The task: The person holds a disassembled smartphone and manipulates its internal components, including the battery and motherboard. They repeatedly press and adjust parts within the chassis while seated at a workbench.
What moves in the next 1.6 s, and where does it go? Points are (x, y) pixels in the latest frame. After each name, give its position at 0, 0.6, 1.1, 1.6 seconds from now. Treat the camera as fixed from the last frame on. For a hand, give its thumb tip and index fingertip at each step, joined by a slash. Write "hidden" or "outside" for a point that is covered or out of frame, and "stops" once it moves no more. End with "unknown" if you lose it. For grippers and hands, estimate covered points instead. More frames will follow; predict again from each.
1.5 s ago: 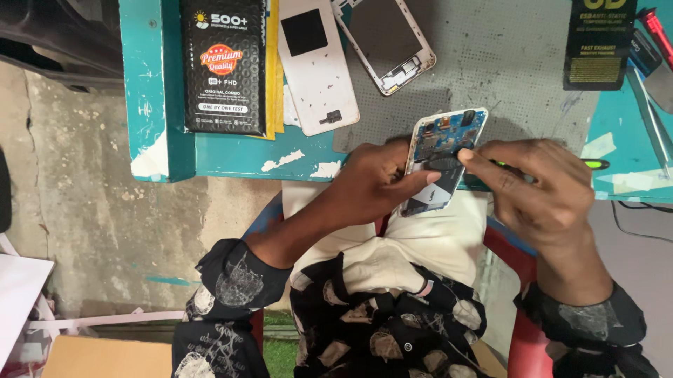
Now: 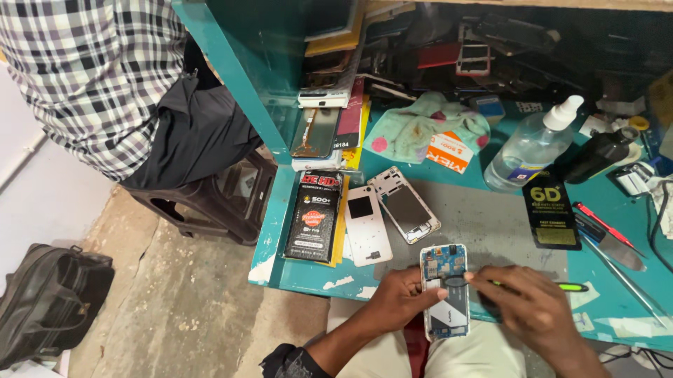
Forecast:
opened smartphone with blue motherboard: (445, 291) (449, 292) (447, 270) (449, 268)
green and black screwdriver: (526, 285) (531, 280) (525, 263) (523, 265)
left hand: (442, 293)/(452, 282) (446, 292)/(453, 281) (445, 278)/(451, 267) (448, 274)/(454, 261)
right hand: (493, 297)/(466, 276) (498, 294)/(475, 273) (486, 267)/(469, 259) (486, 262)/(472, 261)

